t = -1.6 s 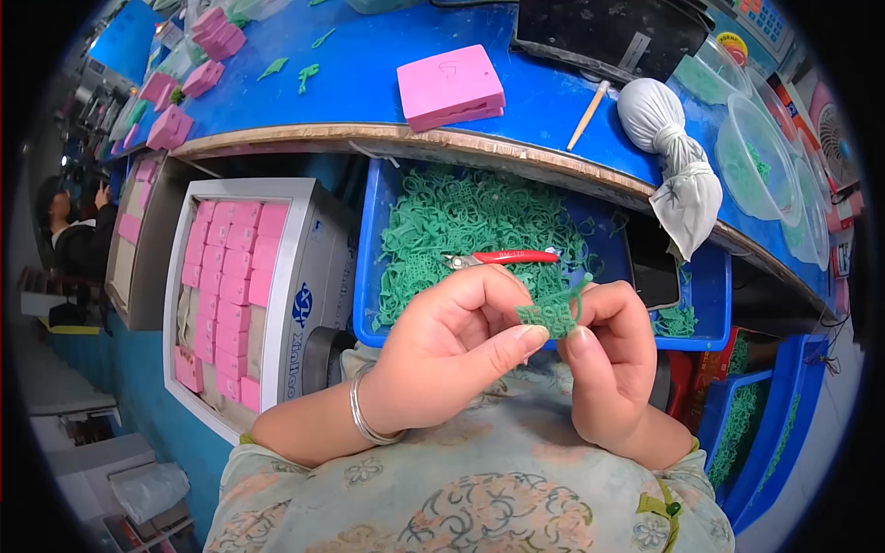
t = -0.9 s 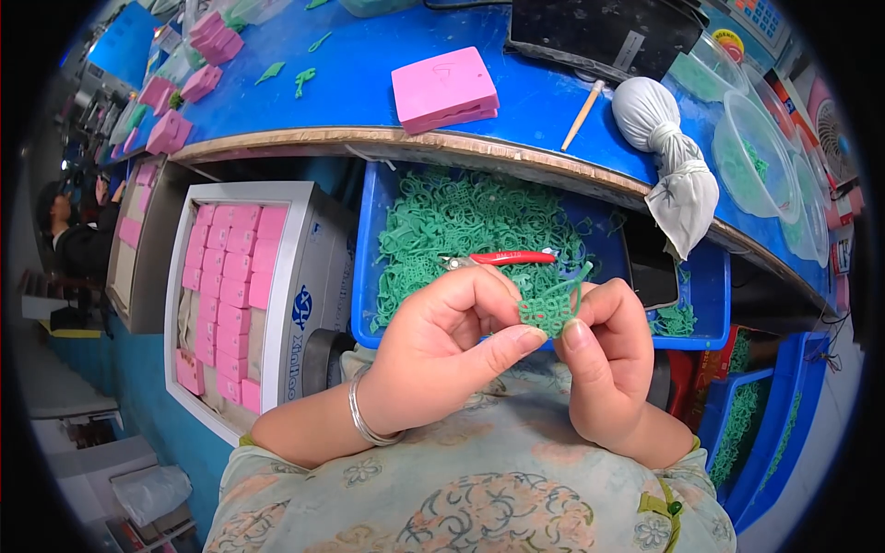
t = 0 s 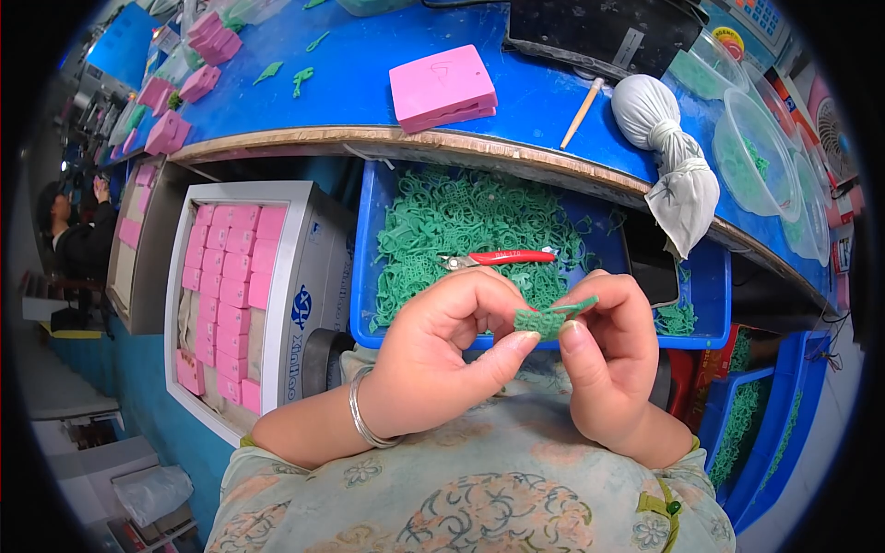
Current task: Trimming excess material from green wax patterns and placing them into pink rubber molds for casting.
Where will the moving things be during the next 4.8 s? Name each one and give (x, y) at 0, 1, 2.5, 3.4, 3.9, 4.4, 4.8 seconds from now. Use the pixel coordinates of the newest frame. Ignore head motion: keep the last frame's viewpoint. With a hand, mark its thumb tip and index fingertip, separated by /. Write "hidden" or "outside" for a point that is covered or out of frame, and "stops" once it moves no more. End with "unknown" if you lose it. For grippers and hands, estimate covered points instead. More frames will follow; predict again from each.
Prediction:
green lattice wax pattern: (548, 319) (483, 298) (507, 307) (581, 315) (594, 367) (609, 404) (585, 385)
black soldering pen with red cord: hidden (848, 254) hidden (744, 420) (680, 407) stops
left hand: (529, 345)/(524, 323) (478, 299)/(465, 289) (498, 312)/(499, 304) (553, 315)/(553, 307) (569, 377)/(573, 359) (578, 406)/(589, 392) (542, 334)/(554, 332)
right hand: (554, 331)/(565, 309) (832, 268)/(836, 260) unknown

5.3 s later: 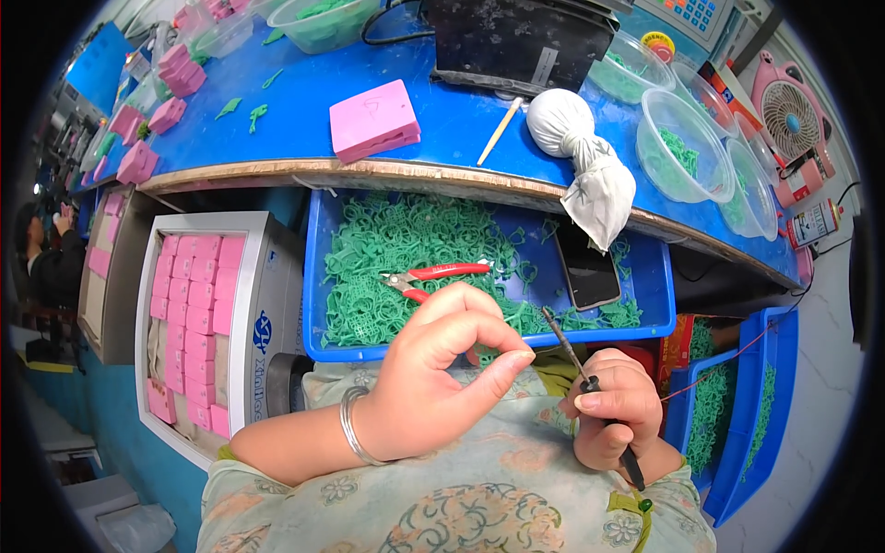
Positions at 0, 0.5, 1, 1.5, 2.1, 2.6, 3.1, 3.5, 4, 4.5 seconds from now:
green lattice wax pattern: (487, 355) (485, 358) (504, 380) (514, 353) (504, 339) (494, 336) (493, 337) (502, 346) (501, 350) hidden
black soldering pen with red cord: (592, 387) (609, 383) (573, 332) (592, 324) (632, 369) (602, 400) (597, 398) (589, 404) (581, 405) (580, 402)
left hand: (515, 369)/(516, 354) (515, 374)/(519, 358) (513, 425)/(512, 399) (510, 385)/(533, 339) (502, 353)/(526, 336) (495, 349)/(517, 330) (492, 348)/(515, 329) (502, 360)/(525, 336) (501, 362)/(527, 334) unknown
right hand: (618, 451)/(583, 400) (612, 448)/(600, 397) (536, 371)/(543, 343) (549, 360)/(559, 339) (625, 411)/(632, 379) (563, 462)/(596, 417) (559, 459)/(585, 413) (551, 453)/(576, 420) (548, 441)/(569, 421) (545, 443)/(568, 419)

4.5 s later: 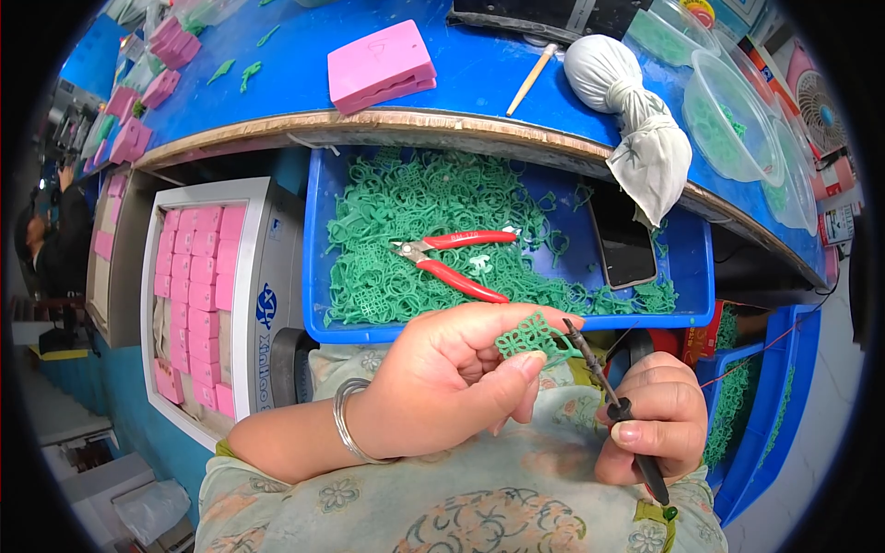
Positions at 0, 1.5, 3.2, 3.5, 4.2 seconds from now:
black soldering pen with red cord: (619, 409) (637, 416) (618, 413) stops
right hand: (574, 450)/(607, 432) (604, 462)/(628, 436) (580, 469)/(606, 436) (582, 474)/(606, 436) (577, 467)/(604, 436)

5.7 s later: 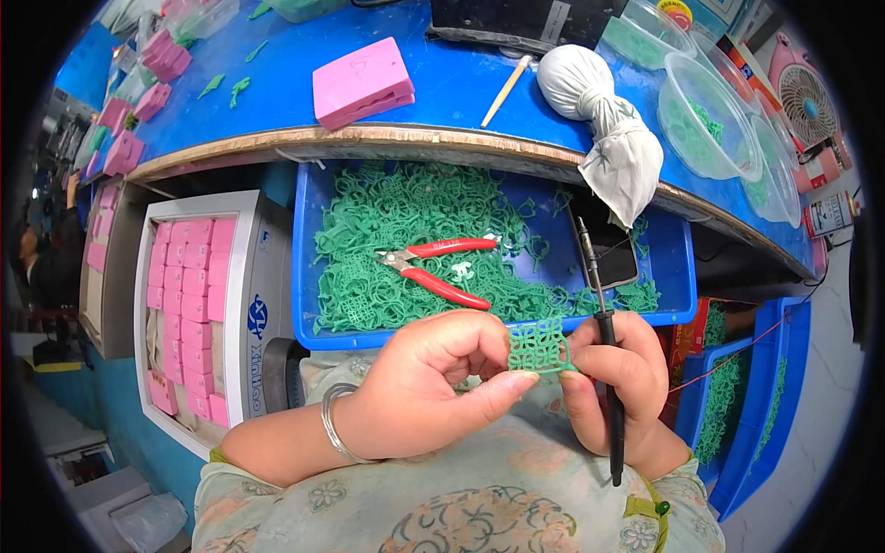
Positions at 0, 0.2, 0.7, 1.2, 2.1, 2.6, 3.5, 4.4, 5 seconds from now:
green lattice wax pattern: (536, 347) (536, 347) (535, 349) (532, 357) (448, 327) (377, 249) hidden hidden hidden
black soldering pen with red cord: (606, 326) (606, 326) (605, 325) (597, 325) (623, 326) (827, 282) (801, 223) (785, 206) hidden
left hand: (523, 385)/(508, 377) (524, 387)/(512, 378) (522, 387)/(514, 377) (506, 359)/(507, 358) (426, 320)/(411, 333) (370, 250)/(361, 261) (427, 259)/(438, 211) (444, 271)/(456, 227) (429, 222)/(443, 195)
right hand: (551, 376)/(570, 357) (552, 376)/(570, 354) (552, 377)/(570, 356) (548, 374)/(566, 355) (593, 417)/(588, 336) (836, 306)/(832, 273) (802, 228)/(796, 216) (781, 212)/(787, 217) (834, 208)/(828, 212)

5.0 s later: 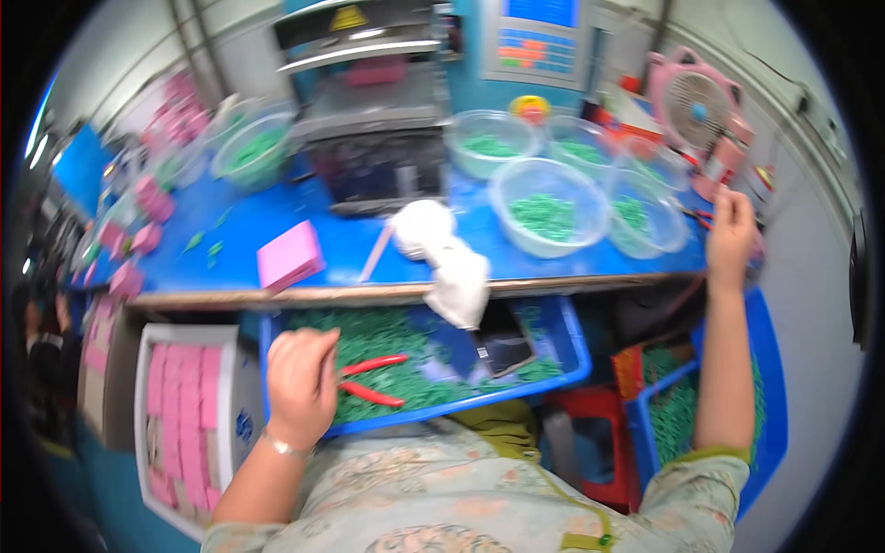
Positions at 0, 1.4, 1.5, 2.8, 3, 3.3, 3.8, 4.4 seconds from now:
pink rubber mold marked 5: (290, 257) (297, 355) (295, 355) (342, 375) (347, 406) (349, 372) (351, 374) (223, 333)
white cloth powder pouch: (440, 254) (336, 334) (329, 317) (431, 244) stops
left hand: (332, 351)/(332, 335) (246, 304)/(313, 298) (249, 312)/(317, 312) (305, 376)/(339, 355) (312, 401)/(341, 381) (349, 393)/(337, 364) (344, 403)/(336, 367) (213, 356)/(263, 298)
right hand: (718, 192)/(715, 201) (373, 351)/(339, 331) (367, 350)/(335, 332) (367, 392)/(361, 353) (379, 418)/(370, 387) (366, 390)/(371, 362) (369, 391)/(365, 359) (420, 102)/(385, 140)

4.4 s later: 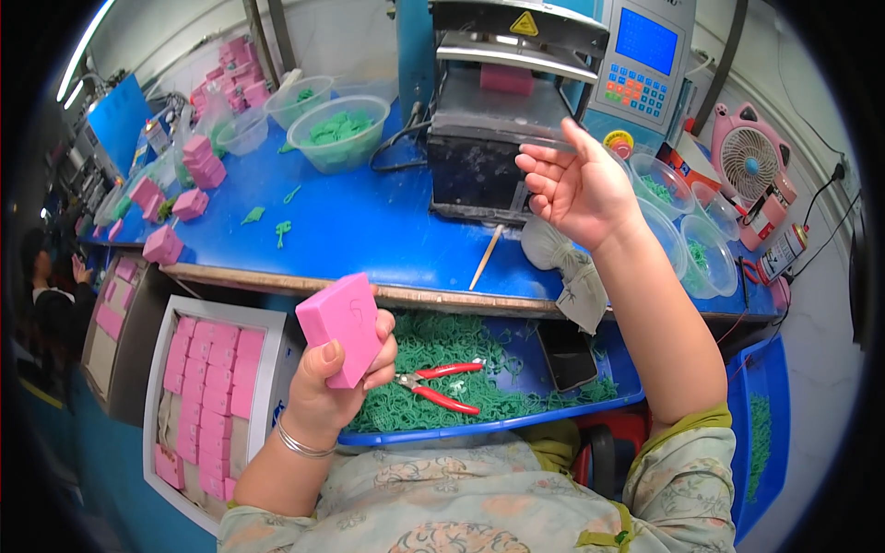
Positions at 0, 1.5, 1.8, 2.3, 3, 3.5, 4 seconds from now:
pink rubber mold marked 5: (342, 328) (468, 382) (470, 404) (462, 336) (513, 93) hidden hidden
pink rubber mold: (506, 79) (506, 79) (506, 79) (506, 79) (390, 237) stops
clear plastic plate: (501, 108) (456, 362) (461, 394) (454, 390) (501, 133) (497, 119) (497, 119)
left hand: (328, 354)/(376, 291) (456, 433)/(454, 397) (451, 448)/(457, 433) (394, 351)/(380, 283) (415, 261)/(389, 207) stops
right hand: (565, 126)/(519, 152) (481, 446)/(451, 423) (480, 458)/(460, 443) (508, 448)/(467, 410) (561, 147)/(522, 139) (550, 129)/(521, 149) (543, 128)/(511, 154)

